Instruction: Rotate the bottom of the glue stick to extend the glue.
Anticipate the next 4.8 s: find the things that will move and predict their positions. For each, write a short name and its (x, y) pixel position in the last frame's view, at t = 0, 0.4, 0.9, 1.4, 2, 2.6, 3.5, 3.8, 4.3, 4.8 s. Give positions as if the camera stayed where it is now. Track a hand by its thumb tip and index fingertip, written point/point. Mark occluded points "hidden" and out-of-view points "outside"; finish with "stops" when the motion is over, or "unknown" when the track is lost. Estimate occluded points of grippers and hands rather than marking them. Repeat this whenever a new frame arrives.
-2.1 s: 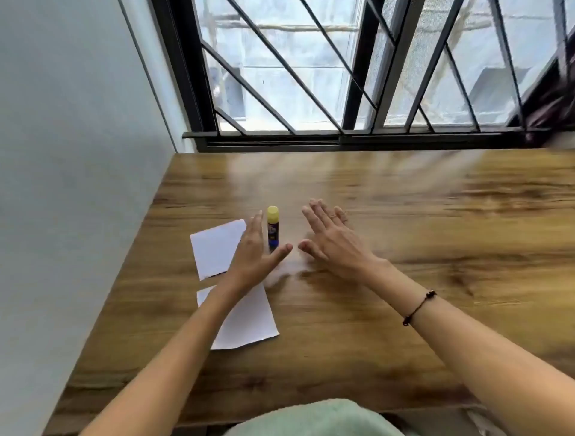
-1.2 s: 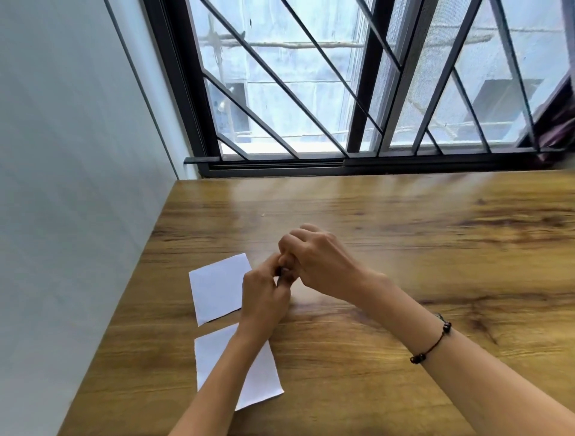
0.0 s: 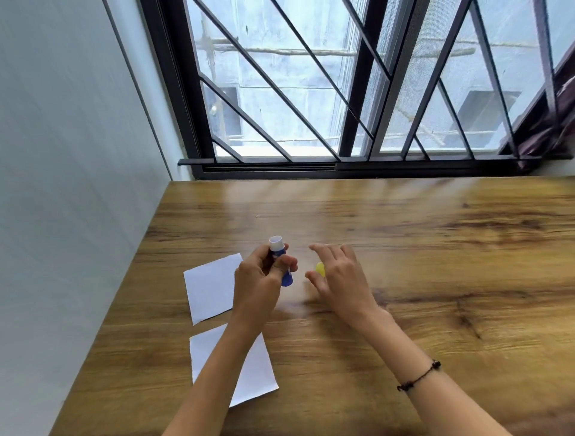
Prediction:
blue glue stick: (281, 262) (283, 252) (281, 252) (287, 255) (288, 252) (289, 256) (287, 268) (285, 263) (290, 264) (296, 267)
left hand: (288, 252)/(291, 245) (288, 237)/(291, 234) (288, 237)/(291, 238) (294, 241)/(296, 240) (295, 243)/(300, 242) (296, 249)/(302, 246) (295, 258)/(301, 262) (295, 254)/(302, 256) (297, 256)/(307, 257) (306, 258)/(309, 257)
right hand: (308, 270)/(312, 246) (283, 282)/(293, 269) (287, 278)/(291, 268) (288, 281)/(290, 265) (291, 277)/(287, 263) (290, 279)/(283, 264) (300, 280)/(281, 290) (293, 285)/(282, 276) (299, 278)/(279, 282) (307, 278)/(281, 289)

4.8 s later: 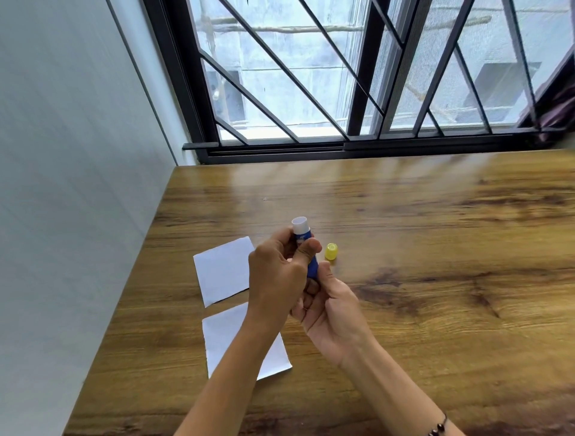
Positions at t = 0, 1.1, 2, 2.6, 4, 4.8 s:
left hand: (316, 237)/(320, 235) (309, 236)/(314, 238) (309, 234)/(314, 233) (309, 236)/(313, 232) (305, 241)/(311, 238) (309, 239)/(314, 238)
right hand: (318, 258)/(292, 269) (310, 262)/(291, 262) (305, 262)/(291, 253) (306, 262)/(293, 251) (298, 270)/(288, 255) (310, 267)/(294, 266)

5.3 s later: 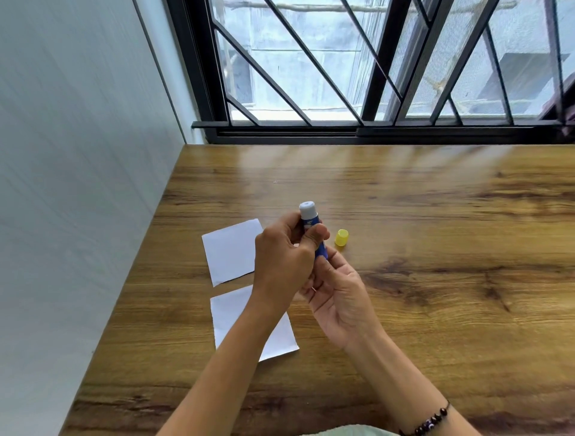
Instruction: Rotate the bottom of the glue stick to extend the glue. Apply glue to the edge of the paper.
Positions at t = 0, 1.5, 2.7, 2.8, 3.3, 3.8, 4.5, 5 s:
blue glue stick: (314, 231) (299, 239) (257, 202) (256, 203) (249, 201) (253, 204) (267, 224) (282, 226)
left hand: (322, 224)/(327, 223) (284, 237)/(299, 244) (265, 250)/(253, 223) stops
right hand: (313, 255)/(305, 243) (310, 245)/(304, 243) (250, 191)/(257, 184) (251, 192)/(257, 183) (243, 193)/(248, 184) (247, 196)/(250, 186) (262, 219)/(262, 208) (276, 221)/(279, 210)

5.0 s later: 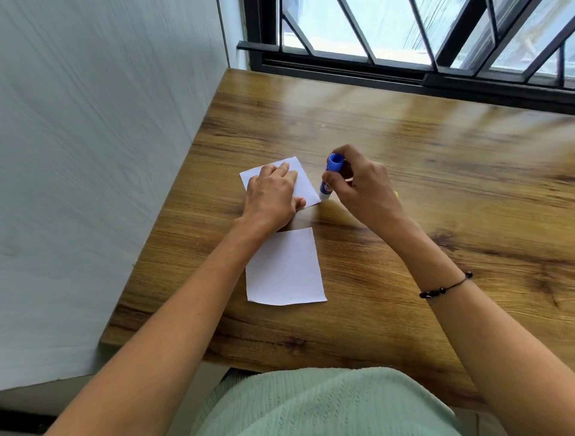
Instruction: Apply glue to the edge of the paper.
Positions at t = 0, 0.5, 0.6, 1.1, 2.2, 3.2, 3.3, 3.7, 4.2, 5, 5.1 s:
blue glue stick: (330, 176) (335, 172) (335, 174) (345, 171) (319, 150) (316, 158) (317, 162) (323, 175) (335, 197) (354, 179) (352, 175)
white paper square: (280, 187) (283, 192) (285, 198) (290, 201) (296, 198) (296, 198) (296, 198) (296, 198) (296, 198) (303, 203) (306, 204)
left hand: (304, 194)/(294, 164) (307, 194)/(291, 173) (296, 195)/(290, 177) (287, 178)/(270, 172) (313, 206)/(299, 181) (312, 205)/(299, 179) (312, 205)/(299, 179) (312, 204)/(298, 179) (311, 204)/(299, 179) (317, 180)/(289, 182) (316, 181)/(289, 185)
right hand: (325, 169)/(329, 157) (331, 163)/(337, 150) (330, 166)/(336, 153) (340, 162)/(347, 150) (314, 142)/(319, 132) (312, 151)/(313, 138) (314, 155)/(313, 142) (320, 169)/(320, 156) (330, 193)/(330, 177) (349, 173)/(353, 159) (349, 167)/(353, 154)

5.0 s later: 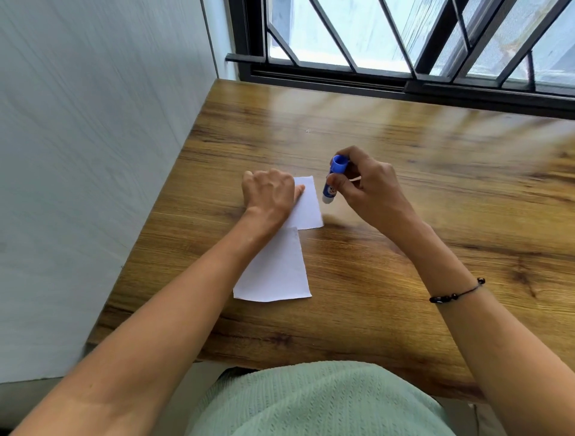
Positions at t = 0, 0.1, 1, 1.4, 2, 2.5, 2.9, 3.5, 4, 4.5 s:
blue glue stick: (334, 178) (332, 174) (308, 160) (314, 167) (321, 188) (330, 202) (332, 196) (337, 167) (317, 151) (322, 166)
white paper square: (288, 204) (291, 204) (290, 205) (290, 205) (290, 205) (286, 201) (284, 193) (301, 203) (296, 206) (296, 206)
left hand: (302, 181)/(275, 184) (301, 182)/(276, 187) (302, 199)/(297, 184) (302, 199)/(297, 188) (305, 201)/(297, 184) (304, 197)/(292, 184) (302, 178)/(280, 166) (300, 172)/(283, 178) (318, 196)/(306, 180) (316, 196)/(305, 184)
right hand: (328, 172)/(332, 159) (328, 166)/(332, 154) (306, 151)/(309, 140) (312, 160)/(312, 148) (318, 182)/(317, 169) (325, 194)/(326, 181) (328, 188)/(329, 175) (333, 158)/(339, 147) (316, 143)/(317, 132) (320, 157)/(319, 145)

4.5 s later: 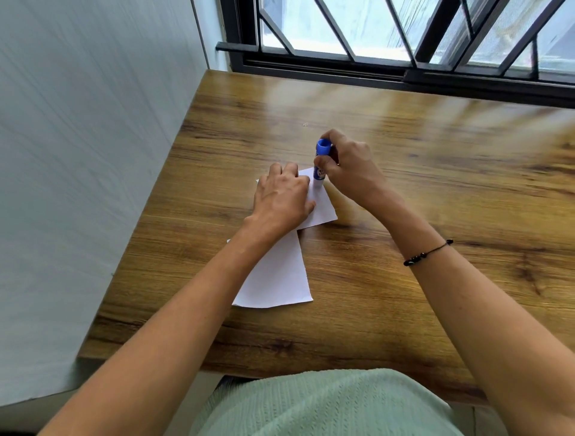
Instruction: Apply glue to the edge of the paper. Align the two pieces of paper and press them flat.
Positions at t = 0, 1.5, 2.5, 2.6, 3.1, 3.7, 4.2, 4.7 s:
blue glue stick: (321, 163) (352, 186) (368, 215) stops
white paper square: (298, 201) (298, 201) (298, 201) (298, 201) (285, 209) (268, 227) (249, 273) (263, 276)
white paper square: (270, 269) (270, 269) (270, 269) (270, 269) (270, 269) (297, 280) (287, 265) (258, 255)
left hand: (315, 194)/(303, 182) (311, 198)/(298, 183) (306, 206)/(295, 191) (305, 205)/(293, 193) (264, 205)/(292, 190) (259, 225)/(274, 215) (206, 255)/(238, 252) (201, 267)/(201, 236)
right hand: (318, 153)/(318, 140) (347, 200)/(362, 186) (355, 225)/(373, 197) (358, 226)/(383, 194) (304, 243)/(309, 228) (317, 238)/(314, 239) (303, 224)/(302, 234) (263, 223)/(265, 227)

